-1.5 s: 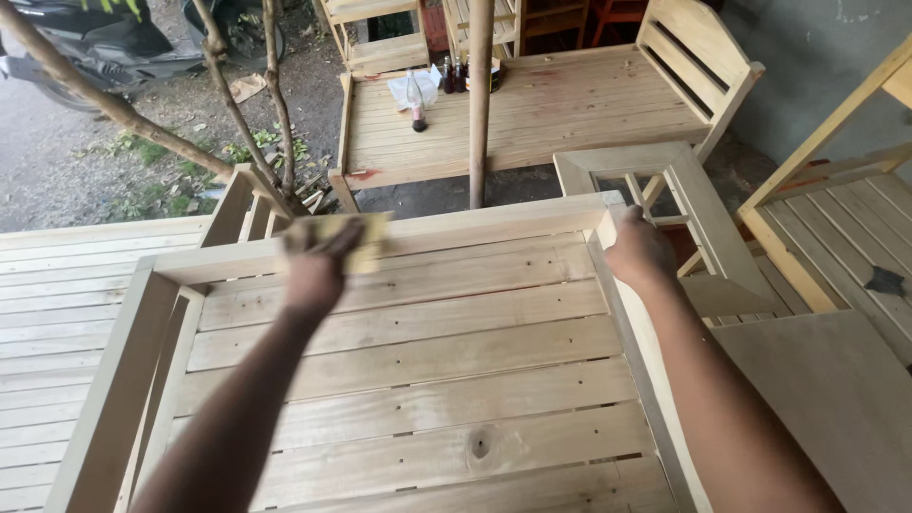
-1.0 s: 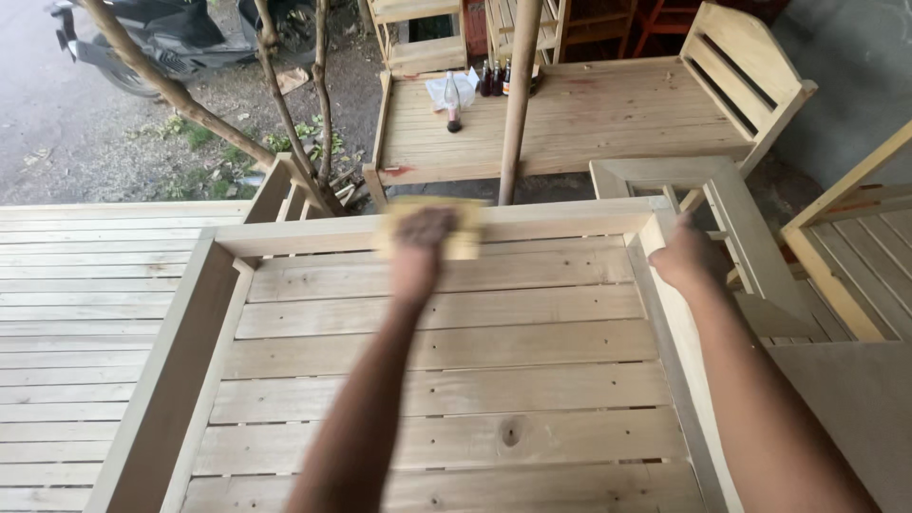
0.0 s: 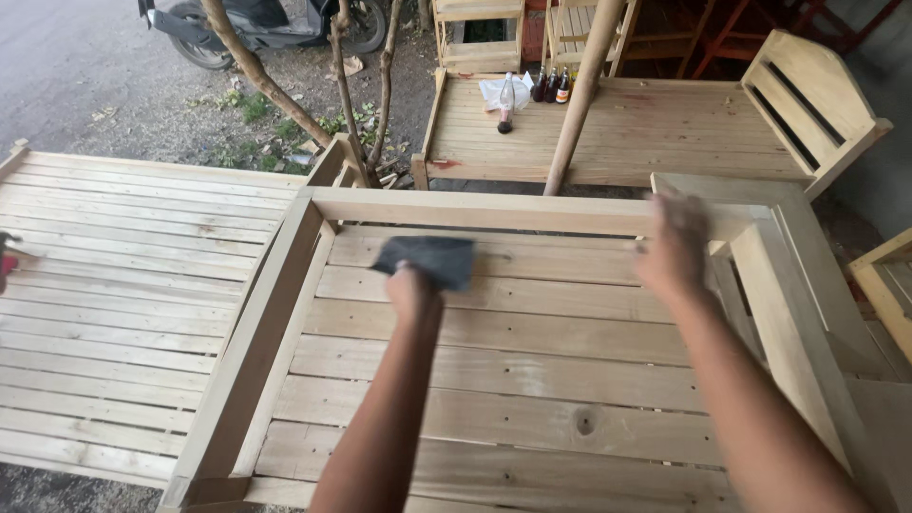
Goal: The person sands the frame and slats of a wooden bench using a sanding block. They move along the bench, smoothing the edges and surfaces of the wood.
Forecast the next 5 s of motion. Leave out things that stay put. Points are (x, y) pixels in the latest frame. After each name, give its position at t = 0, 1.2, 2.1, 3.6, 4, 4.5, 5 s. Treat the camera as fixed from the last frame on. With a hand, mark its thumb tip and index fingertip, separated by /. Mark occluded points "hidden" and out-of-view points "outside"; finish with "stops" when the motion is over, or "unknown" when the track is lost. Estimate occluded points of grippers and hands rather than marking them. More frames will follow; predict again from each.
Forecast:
yellow-backed black sandpaper sheet: (426, 261) (403, 230) (516, 242) (690, 219) (600, 219) (566, 252) (573, 259)
left hand: (407, 257)/(407, 246) (365, 218)/(391, 197) (475, 231)/(505, 209) (434, 200)/(414, 189) (494, 209)/(480, 193) (477, 211)/(465, 198) (479, 210)/(464, 196)
right hand: (632, 241)/(652, 191) (562, 263)/(526, 200) (549, 253)/(533, 207) (741, 224)/(699, 183) (645, 206)/(612, 183) (654, 213)/(627, 205) (585, 260)/(630, 226)

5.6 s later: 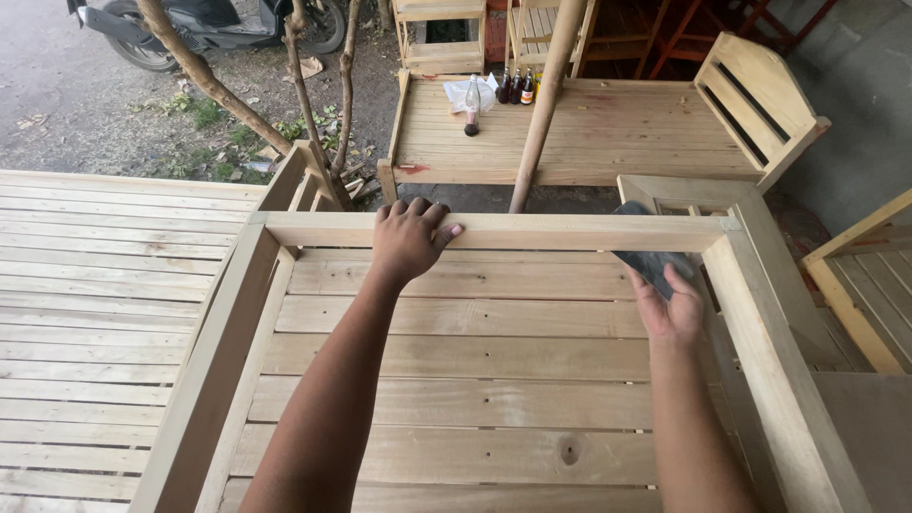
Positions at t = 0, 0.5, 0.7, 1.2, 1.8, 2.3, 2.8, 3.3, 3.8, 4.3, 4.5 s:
yellow-backed black sandpaper sheet: (653, 256) (646, 251) (650, 250) (644, 227) (612, 230) (623, 232) (593, 228) (594, 223) (533, 233) (542, 230) (543, 225)
left hand: (458, 227)/(443, 212) (453, 228)/(438, 214) (453, 231)/(438, 215) (449, 230)/(435, 216) (453, 231)/(439, 215) (457, 227)/(441, 212) (455, 228)/(439, 213) (456, 228)/(440, 215) (461, 230)/(445, 215) (471, 232)/(456, 217) (475, 234)/(459, 219)
right hand: (680, 256)/(664, 234) (697, 244)/(668, 222) (700, 251)/(676, 220) (695, 244)/(666, 217) (662, 238)/(630, 208) (672, 236)/(638, 210) (643, 231)/(612, 208) (625, 244)/(600, 220) (561, 245)/(538, 231) (580, 236)/(564, 222) (582, 234)/(559, 214)

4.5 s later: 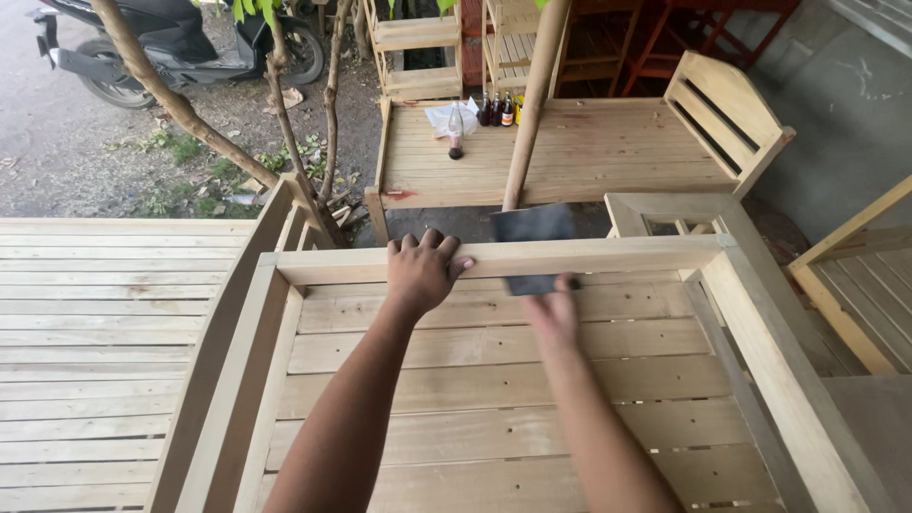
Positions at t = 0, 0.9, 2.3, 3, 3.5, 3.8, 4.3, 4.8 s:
yellow-backed black sandpaper sheet: (536, 248) (558, 251) (393, 252) (401, 285) (402, 284) (483, 278) (489, 274) (445, 282)
left hand: (470, 260)/(453, 246) (467, 262)/(451, 244) (364, 244)/(350, 249) (372, 249)/(356, 250) (372, 242)/(360, 249) (374, 242)/(360, 250) (373, 237)/(360, 243) (366, 242)/(357, 247)
right hand: (573, 254)/(550, 236) (595, 256)/(570, 239) (438, 253)/(410, 240) (399, 248)/(386, 235) (408, 259)/(383, 232) (479, 255)/(463, 241) (466, 231)/(460, 227) (462, 261)/(439, 255)

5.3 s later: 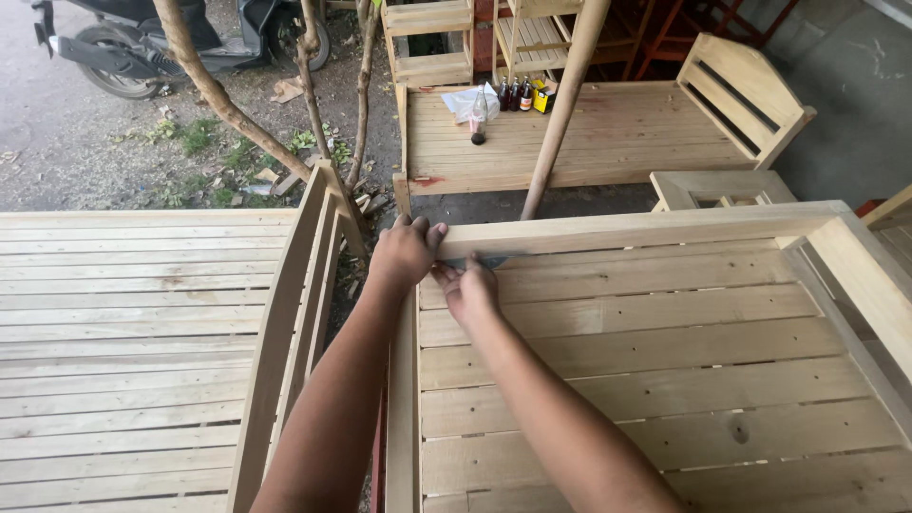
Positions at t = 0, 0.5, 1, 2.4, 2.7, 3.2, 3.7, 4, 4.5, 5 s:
yellow-backed black sandpaper sheet: (473, 262) (545, 249) (550, 251) (515, 231) (647, 227) (584, 225) (643, 238) (704, 232) (681, 231) (664, 239)
left hand: (443, 225)/(426, 231) (446, 225)/(430, 230) (444, 224)/(431, 230) (428, 228)/(411, 233) (490, 223)/(468, 219) (579, 223)/(554, 215) (576, 217)/(552, 213) (571, 219)/(549, 217) stops
right hand: (473, 242)/(446, 238) (521, 245)/(519, 228) (545, 237)/(548, 222) (510, 240)/(513, 223) (640, 225)/(646, 228) (585, 232)/(587, 220) (647, 220)/(649, 212) (725, 218)/(725, 210) (704, 220)/(699, 214) (686, 223)/(688, 221)

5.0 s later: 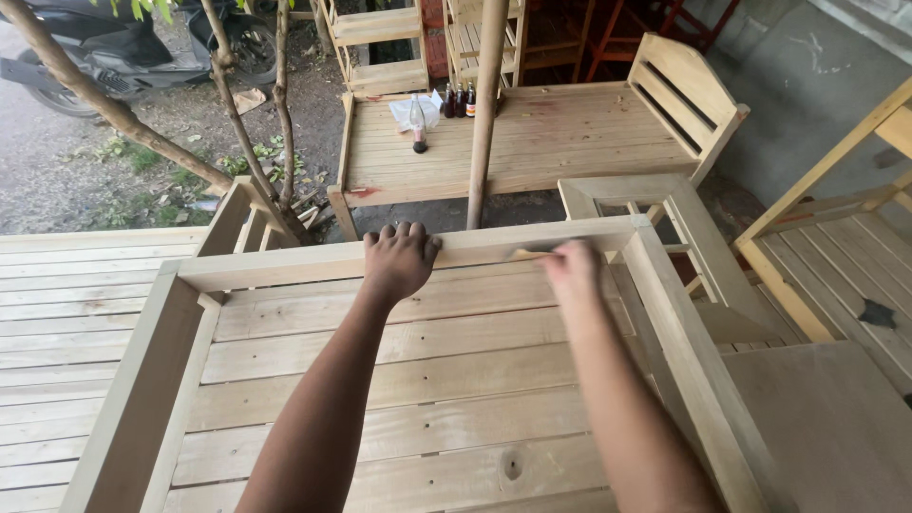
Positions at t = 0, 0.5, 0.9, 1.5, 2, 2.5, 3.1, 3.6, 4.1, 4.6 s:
yellow-backed black sandpaper sheet: (544, 254) (460, 265) (475, 259) (359, 298) (209, 234) (450, 252) (433, 244) (240, 265) (546, 244) (379, 265)
left hand: (435, 241)/(420, 241) (441, 238)/(432, 239) (342, 247)/(346, 244) (344, 242)/(345, 235) (235, 228)/(240, 213) (457, 279)/(459, 245) (430, 272)/(435, 235) (252, 284)/(256, 258) (564, 272)/(590, 245) (387, 288)/(425, 277)
right hand: (565, 237)/(567, 235) (459, 244)/(461, 241) (513, 239)/(508, 229) (402, 278)/(403, 255) (474, 240)/(454, 214) (530, 255)/(552, 229) (519, 256)/(550, 229) (539, 257)/(535, 225) (668, 328)/(704, 294) (656, 327)/(687, 289)

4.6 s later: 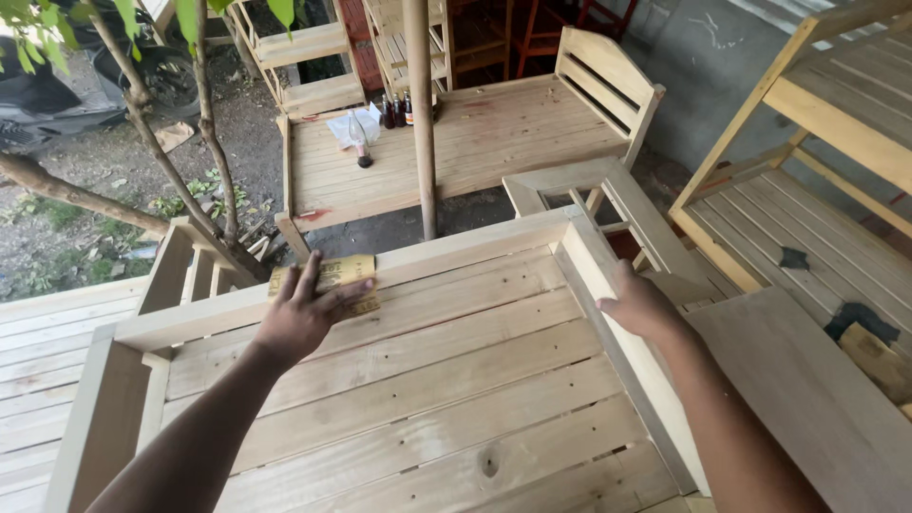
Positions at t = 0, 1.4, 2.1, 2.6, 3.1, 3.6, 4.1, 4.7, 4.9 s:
yellow-backed black sandpaper sheet: (325, 286) (496, 240) (437, 251) (383, 262) (384, 261) (267, 303) (273, 299) (268, 301) (233, 309)
left hand: (337, 308)/(373, 290) (510, 267)/(526, 248) (459, 272)/(487, 249) (400, 287)/(423, 264) (405, 282)/(432, 258) (268, 319)/(312, 310) (288, 319)/(320, 300) (279, 319)/(310, 298) (254, 327)/(285, 306)
right hand: (598, 301)/(621, 261) (570, 276)/(576, 216) (565, 268)/(573, 207) (570, 263)/(568, 202) (569, 270)/(563, 199) (485, 294)/(464, 223) (461, 288)/(412, 242) (482, 274)/(436, 231) (474, 283)/(452, 227)

